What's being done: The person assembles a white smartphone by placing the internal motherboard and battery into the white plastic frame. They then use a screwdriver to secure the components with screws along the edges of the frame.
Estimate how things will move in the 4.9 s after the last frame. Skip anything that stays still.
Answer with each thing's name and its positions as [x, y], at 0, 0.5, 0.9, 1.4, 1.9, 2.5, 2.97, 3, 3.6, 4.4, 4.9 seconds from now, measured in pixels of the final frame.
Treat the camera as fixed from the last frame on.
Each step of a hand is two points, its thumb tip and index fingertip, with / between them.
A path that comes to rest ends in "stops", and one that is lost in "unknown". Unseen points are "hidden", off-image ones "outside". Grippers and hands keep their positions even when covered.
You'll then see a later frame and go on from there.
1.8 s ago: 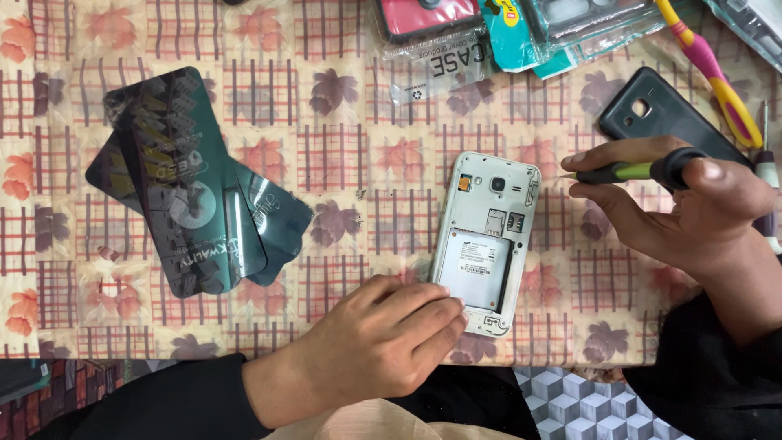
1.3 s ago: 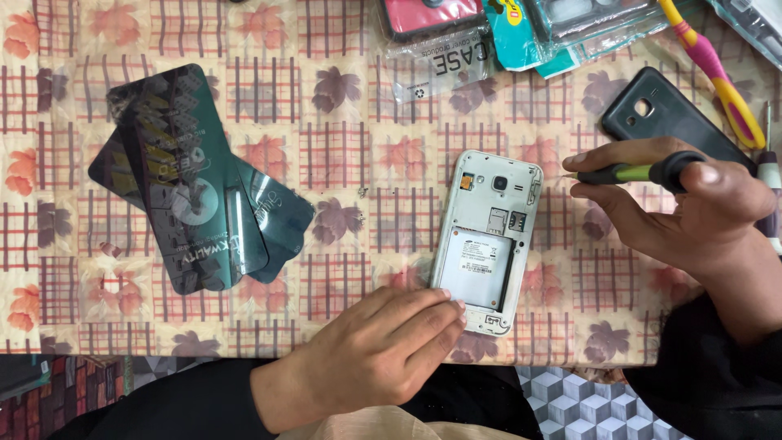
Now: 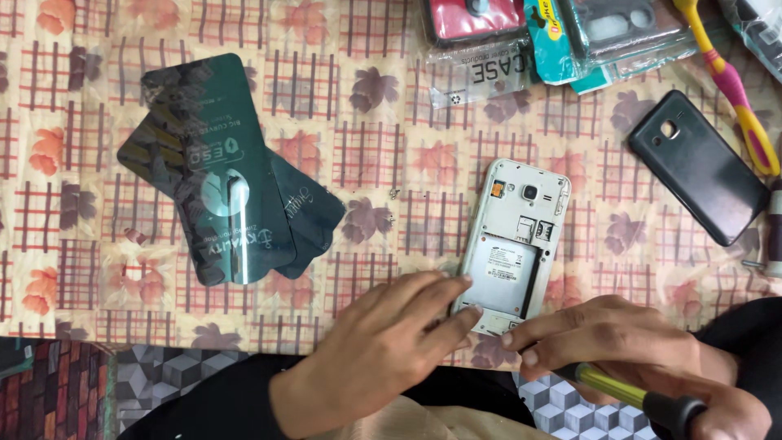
green and black screwdriver: [611, 386] [597, 389] [576, 412] [561, 400] [575, 384] [575, 381] [586, 348] [589, 344] [600, 368] [603, 371] [608, 374]
left hand: [444, 336]/[463, 310] [452, 334]/[456, 313] [452, 335]/[457, 314] [441, 342]/[459, 310] [362, 258]/[380, 218] [361, 227]/[387, 214] [377, 221]/[393, 209] [382, 222]/[395, 212] [452, 309]/[461, 298] [451, 314]/[460, 301] [457, 322]/[464, 310]
right hand: [693, 404]/[549, 360] [669, 406]/[544, 362] [707, 430]/[527, 369] [574, 404]/[536, 347] [534, 409]/[521, 360] [579, 400]/[541, 345] [547, 385]/[539, 323] [539, 387]/[540, 319] [673, 397]/[546, 324] [690, 399]/[554, 331] [681, 405]/[540, 330]

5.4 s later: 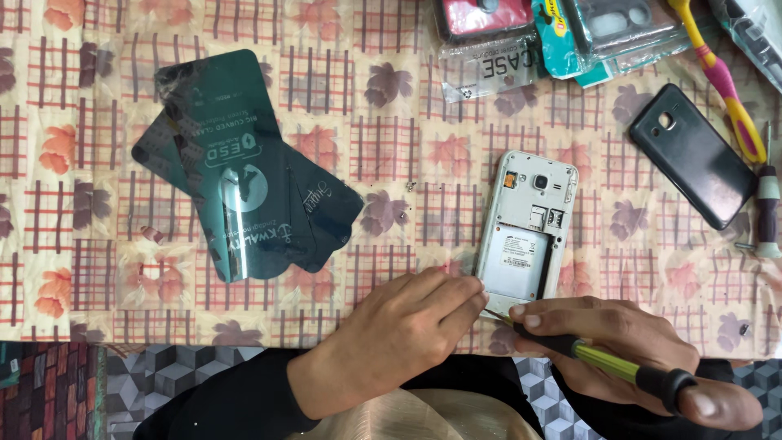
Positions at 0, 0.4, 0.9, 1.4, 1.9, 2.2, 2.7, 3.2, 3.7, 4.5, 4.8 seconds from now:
green and black screwdriver: [601, 359] [596, 357] [592, 357] [589, 356] [557, 341] [556, 336] [560, 358] [552, 345] [717, 333] [720, 346] [726, 344]
left hand: [456, 315]/[471, 298] [458, 317]/[469, 296] [462, 313]/[466, 301] [460, 312]/[463, 300] [455, 308]/[464, 290] [434, 273]/[449, 267] [360, 236]/[391, 208] [351, 226]/[381, 208] [500, 327]/[507, 310] [513, 336]/[500, 323] [502, 327]/[500, 313]
right hand: [669, 383]/[548, 326] [673, 384]/[551, 323] [641, 336]/[546, 316] [659, 376]/[543, 320] [571, 371]/[532, 319] [562, 360]/[508, 306] [547, 382]/[537, 339] [527, 350]/[523, 319] [621, 296]/outside [634, 310]/[771, 327] [638, 307]/outside

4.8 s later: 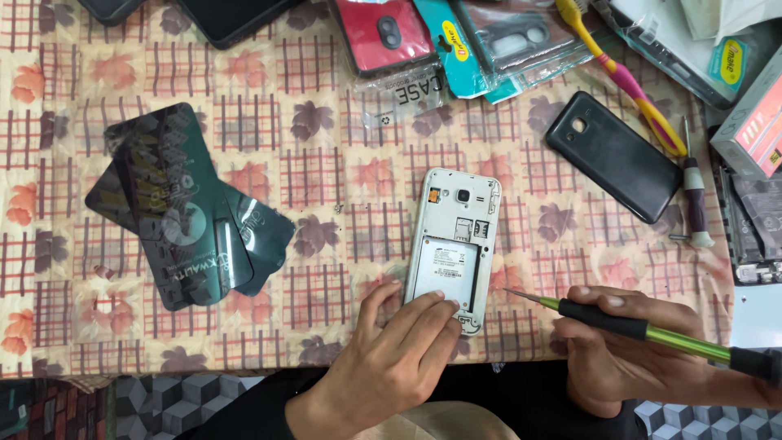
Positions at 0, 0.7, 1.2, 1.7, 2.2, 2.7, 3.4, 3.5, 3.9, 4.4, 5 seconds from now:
green and black screwdriver: [657, 335] [654, 335] [650, 339] [654, 342] [651, 339] [637, 345] [631, 345] [632, 346] [633, 358] stops
white smartphone with open back: [452, 251] [453, 251] [451, 253] [452, 250] [452, 249] [453, 245] [452, 241] [454, 243] [450, 244] [447, 248] [454, 233]
left hand: [447, 340]/[444, 326] [447, 339]/[446, 323] [441, 336]/[447, 314] [445, 341]/[445, 328] [444, 348]/[444, 337] [445, 348]/[435, 341] [452, 337]/[438, 328] [447, 335]/[435, 334] [445, 328]/[450, 307] [410, 342]/[416, 325] [415, 347]/[414, 334]
right hand: [575, 307]/[708, 309] [573, 305]/[655, 295] [565, 315]/[608, 297] [571, 311]/[610, 313] [557, 336]/[568, 308] [563, 320]/[604, 314] [553, 315]/[593, 310] [558, 316]/[610, 305] [569, 363]/[589, 318] [608, 375]/[586, 334] [618, 368]/[592, 332]

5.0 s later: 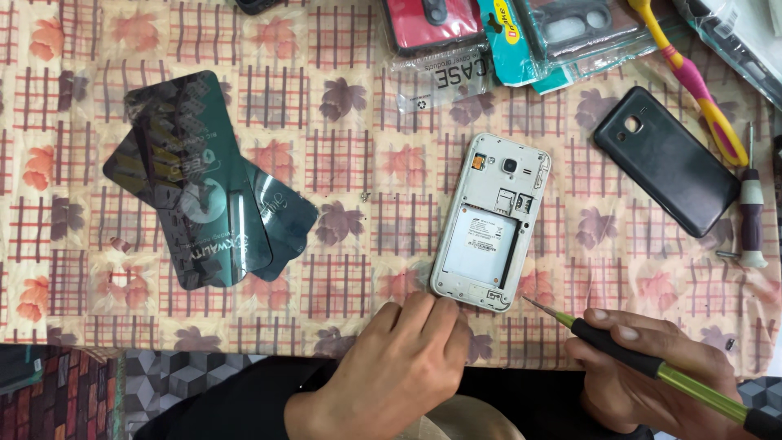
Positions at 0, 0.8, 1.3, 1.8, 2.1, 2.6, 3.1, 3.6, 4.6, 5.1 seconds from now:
green and black screwdriver: [666, 372] [663, 383] [656, 371] [660, 379] [660, 377] [655, 367] [657, 356] [624, 346] [669, 368] [672, 394]
left hand: [437, 337]/[438, 323] [472, 325]/[478, 302] [467, 320]/[472, 299] [463, 318]/[465, 302] [470, 322]/[470, 302] [464, 323]/[468, 300] [467, 323]/[473, 299] [461, 321]/[466, 295] [474, 321]/[475, 302] [472, 345]/[479, 328]
right hand: [651, 379]/[627, 338] [603, 381]/[628, 335] [618, 383]/[611, 335] [604, 393]/[614, 339] [623, 391]/[613, 340] [576, 367]/[607, 314] [571, 358]/[593, 309] [583, 336]/[645, 310] [601, 345]/[648, 325] [587, 366]/[636, 333]

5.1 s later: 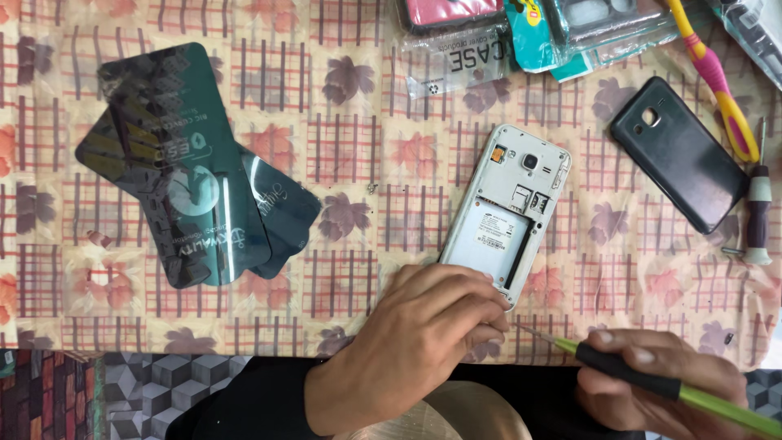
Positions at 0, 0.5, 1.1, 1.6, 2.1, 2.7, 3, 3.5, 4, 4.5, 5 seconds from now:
green and black screwdriver: [679, 391] [617, 413] [597, 399] [635, 383] [630, 388] [609, 378] [598, 365] [609, 362] [605, 359] [605, 383] [563, 389]
white smartphone with open back: [505, 216] [508, 216] [509, 216] [515, 216] [513, 217] [512, 216] [512, 215] [497, 216] [500, 232] stops
left hand: [485, 346]/[495, 330] [486, 337]/[493, 337] [495, 346]/[501, 323] [480, 317]/[481, 278] [480, 318]/[480, 279] [477, 316]/[480, 275] [478, 316]/[478, 275] [478, 316]/[477, 283] [359, 228]/[379, 186] [341, 220]/[354, 200] [378, 237]/[383, 211]
right hand: [593, 360]/[647, 330] [587, 400]/[646, 383] [607, 414]/[628, 402] [572, 365]/[588, 341] [567, 353]/[592, 343] [535, 350]/[550, 322] [537, 351]/[555, 314] [654, 386]/[568, 305] [616, 395]/[603, 348] [588, 392]/[679, 387] [505, 349]/outside

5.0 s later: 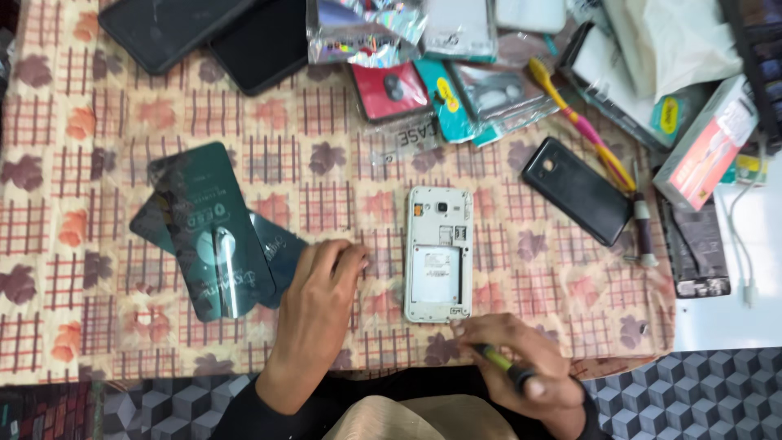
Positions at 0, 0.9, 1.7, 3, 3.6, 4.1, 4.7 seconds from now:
green and black screwdriver: [499, 359] [561, 326] [773, 29] [704, 152] hidden hidden [673, 247]
black tablet with lit screen: [764, 55] [764, 55] outside [771, 54] stops
left hand: [356, 272]/[359, 250] [374, 290]/[370, 276] [366, 289]/[361, 272] [363, 275]/[354, 262] [358, 275]/[351, 263] [355, 279]/[351, 264] [420, 307]/[429, 291]
right hand: [462, 347]/[525, 373] [553, 379]/[580, 335] [764, 66]/outside [674, 182]/[771, 123] [672, 118]/[692, 65] [698, 103]/[728, 55] [651, 245]/[738, 244]

